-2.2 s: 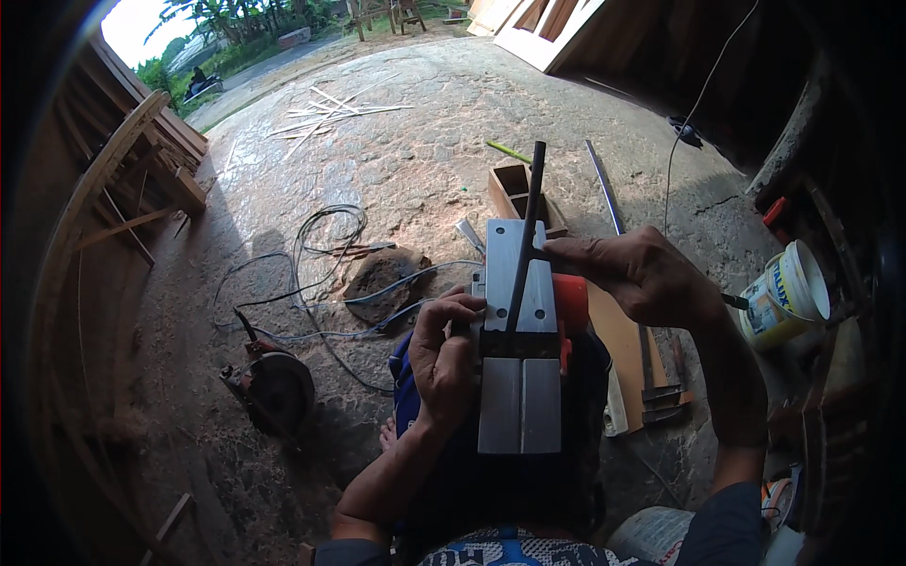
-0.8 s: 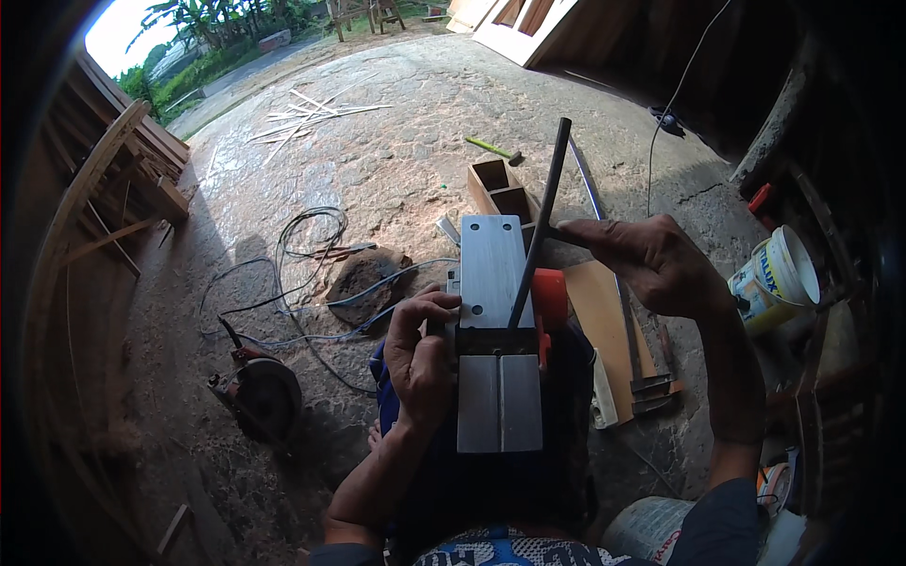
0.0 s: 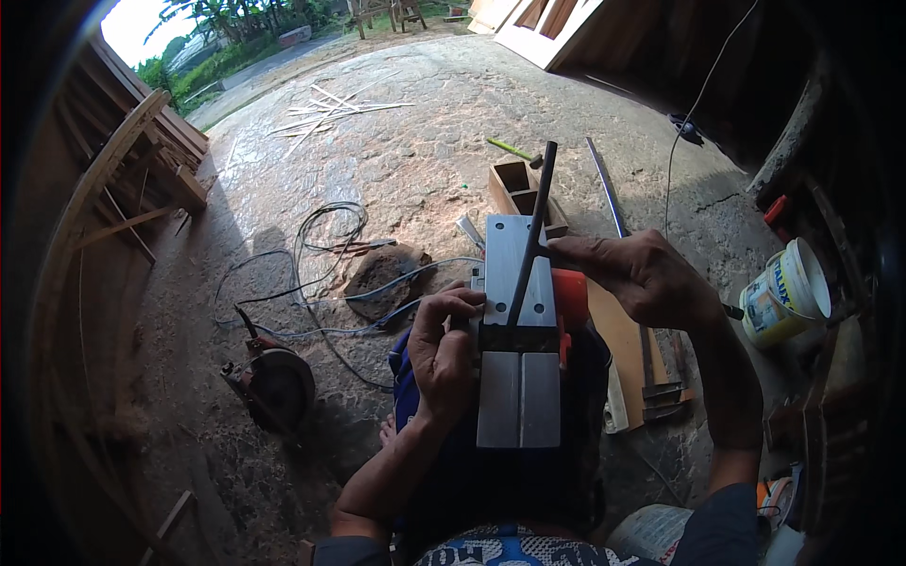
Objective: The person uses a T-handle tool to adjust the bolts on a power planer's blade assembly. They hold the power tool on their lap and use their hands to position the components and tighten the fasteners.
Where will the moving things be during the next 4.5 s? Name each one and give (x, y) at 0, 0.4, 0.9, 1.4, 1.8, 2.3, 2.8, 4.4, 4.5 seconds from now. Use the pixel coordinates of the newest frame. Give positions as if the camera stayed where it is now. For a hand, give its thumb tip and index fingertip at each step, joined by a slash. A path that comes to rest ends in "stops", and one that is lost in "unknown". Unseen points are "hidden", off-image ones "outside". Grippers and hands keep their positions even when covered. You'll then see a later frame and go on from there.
orange and silver power planer: (520, 331) (520, 333) (519, 332) (520, 332) (520, 329) (523, 315) (522, 297) (521, 324) (520, 325)
dark T-handle wrench: (549, 246) (570, 240) (554, 240) (589, 251) (625, 280) hidden hidden (604, 317) (614, 304)
left hand: (460, 337)/(472, 312) (459, 338)/(471, 313) (458, 338)/(472, 312) (459, 338)/(470, 311) (453, 332)/(468, 312) (454, 302)/(466, 307) (460, 271)/(467, 278) (460, 327)/(458, 331) (461, 327)/(458, 332)
right hand: (588, 276)/(553, 242) (610, 269)/(576, 238) (596, 271)/(564, 238) (625, 279)/(598, 242) (621, 300)/(622, 284) (575, 341)/(571, 340) (565, 274)/(556, 279) (601, 343)/(599, 339) (612, 334)/(610, 329)

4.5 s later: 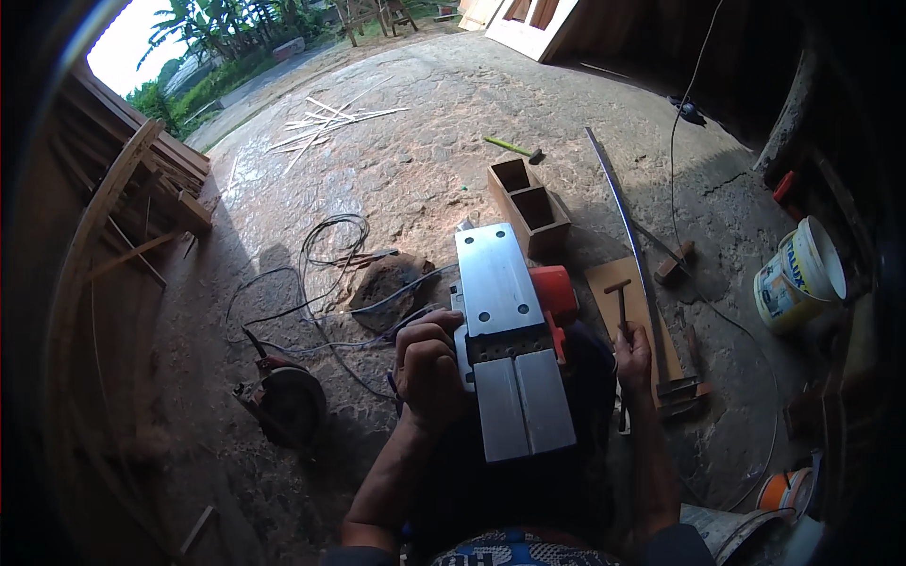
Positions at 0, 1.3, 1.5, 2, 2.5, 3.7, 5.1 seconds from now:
orange and silver power planer: (511, 340) (511, 338) (512, 338) (513, 328) (510, 314) (509, 306) (510, 345)
dark T-handle wrench: (621, 301) (523, 240) (535, 241) (615, 269) hidden hidden (598, 222)
left hand: (449, 346)/(448, 350) (458, 345)/(455, 349) (458, 344)/(455, 349) (450, 324)/(454, 334) (439, 297)/(447, 302) (439, 284)/(454, 286) (456, 360)/(453, 362)
right hand: (621, 333)/(618, 327) (585, 267)/(556, 228) (592, 267)/(563, 232) (618, 304)/(624, 280) (567, 377)/(567, 368) (560, 269)/(542, 270) (638, 257)/(622, 220)

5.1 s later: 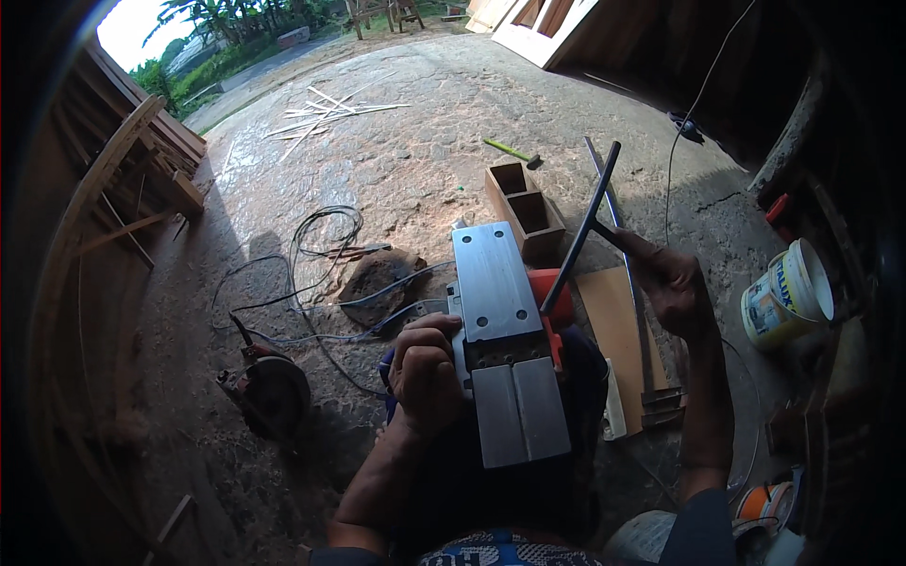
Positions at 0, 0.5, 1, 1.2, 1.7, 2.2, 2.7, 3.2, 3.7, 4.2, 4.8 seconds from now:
orange and silver power planer: (507, 344) (507, 343) (508, 344) (508, 344) (509, 343) (511, 322) (510, 309) (510, 308) (505, 300) (513, 302) (509, 329)
dark T-handle wrench: (597, 229) (540, 243) (546, 244) (547, 244) (547, 246) (618, 249) hidden hidden hidden hidden (611, 225)
left hand: (452, 356)/(448, 358) (453, 355)/(447, 356) (451, 349)/(447, 356) (450, 347)/(447, 356) (452, 349)/(449, 355) (444, 312)/(451, 318) (443, 288)/(454, 287) (443, 281)/(451, 285) (439, 282)/(451, 284) (444, 284)/(454, 285) (449, 329)/(448, 337)
right hand: (634, 266)/(621, 228) (596, 268)/(564, 239) (605, 265)/(571, 239) (606, 266)/(575, 233) (599, 273)/(572, 240) (619, 288)/(621, 263) (544, 407)/(543, 400) (593, 273)/(584, 269) (549, 278)/(542, 277) (555, 369)/(552, 368) (627, 263)/(620, 228)

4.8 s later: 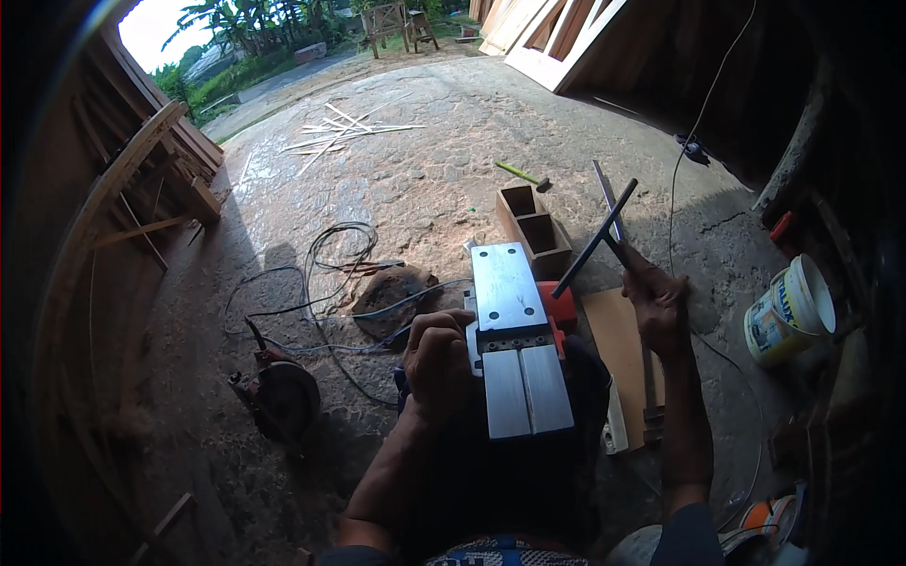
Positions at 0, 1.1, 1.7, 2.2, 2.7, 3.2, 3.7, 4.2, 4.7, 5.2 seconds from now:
orange and silver power planer: (517, 337) (517, 331) (515, 318) (515, 311) (513, 310) (511, 318) (515, 309) stops
left hand: (461, 335)/(461, 343) (460, 322)/(462, 332) (455, 298)/(464, 299) (457, 289)/(465, 292) (456, 289)/(465, 293) (454, 289)/(462, 294) (456, 288)/(465, 292) (455, 294)/(465, 287) (463, 290)/(477, 283) (468, 292)/(476, 277)
right hand: (628, 278)/(622, 246) (618, 263)/(618, 230) (569, 398)/(568, 394) (564, 285)/(558, 284) (551, 293)/(547, 299) (523, 287)/(498, 305) (556, 292)/(548, 295) (551, 291)/(545, 297) stops

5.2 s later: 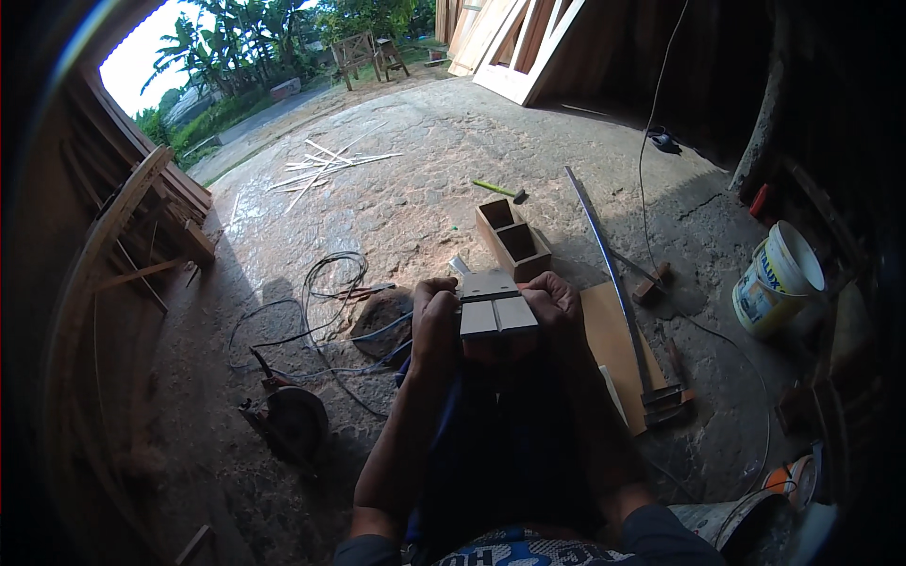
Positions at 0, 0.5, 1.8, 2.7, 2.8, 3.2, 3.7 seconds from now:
orange and silver power planer: (494, 308) (492, 309) (493, 308) (494, 306) (496, 305) (493, 305) (493, 338)
left hand: (451, 297)/(458, 285) (452, 296)/(459, 286) (453, 291)/(461, 283) (449, 299)/(459, 298) (448, 291)/(461, 294) (446, 292)/(459, 297) (446, 343)/(445, 321)
right hand: (526, 290)/(524, 294) (526, 290)/(525, 295) (525, 285)/(525, 293) (524, 284)/(526, 292) (526, 285)/(528, 293) (525, 286)/(524, 292) (534, 344)/(534, 345)

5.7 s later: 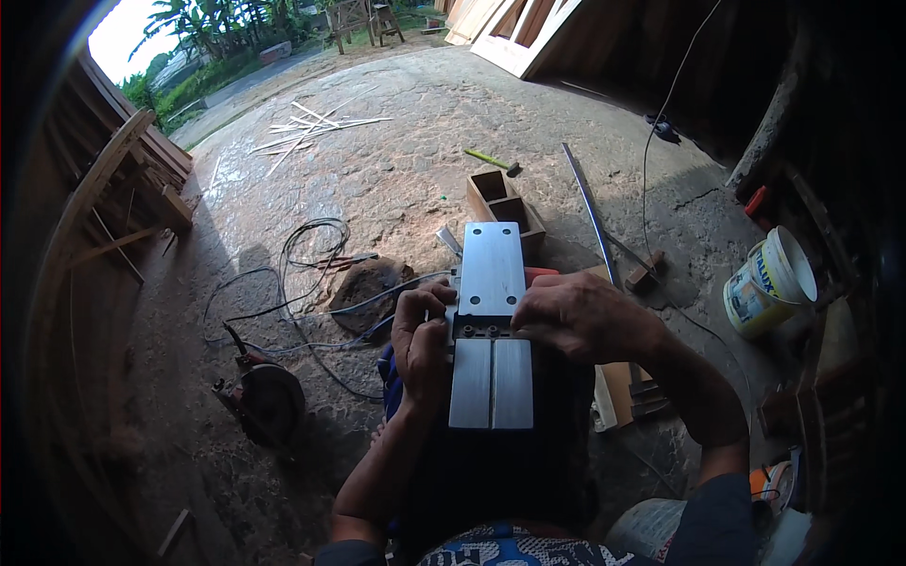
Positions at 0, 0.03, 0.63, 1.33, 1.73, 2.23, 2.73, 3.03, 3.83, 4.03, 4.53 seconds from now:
orange and silver power planer: (494, 325) (494, 326) (494, 324) (491, 321) (497, 290) (496, 290) stops
left hand: (438, 328)/(442, 312) (438, 328)/(442, 313) (440, 326)/(441, 311) (439, 319)/(444, 308) (439, 271)/(449, 271) (434, 272)/(442, 280) stops
right hand: (525, 329)/(527, 323) (527, 330)/(528, 323) (524, 328)/(524, 325) (518, 325)/(528, 317) (531, 262)/(529, 277) (537, 262)/(529, 275) (536, 263)/(528, 275) (535, 264)/(528, 274) (526, 270)/(521, 275) stops

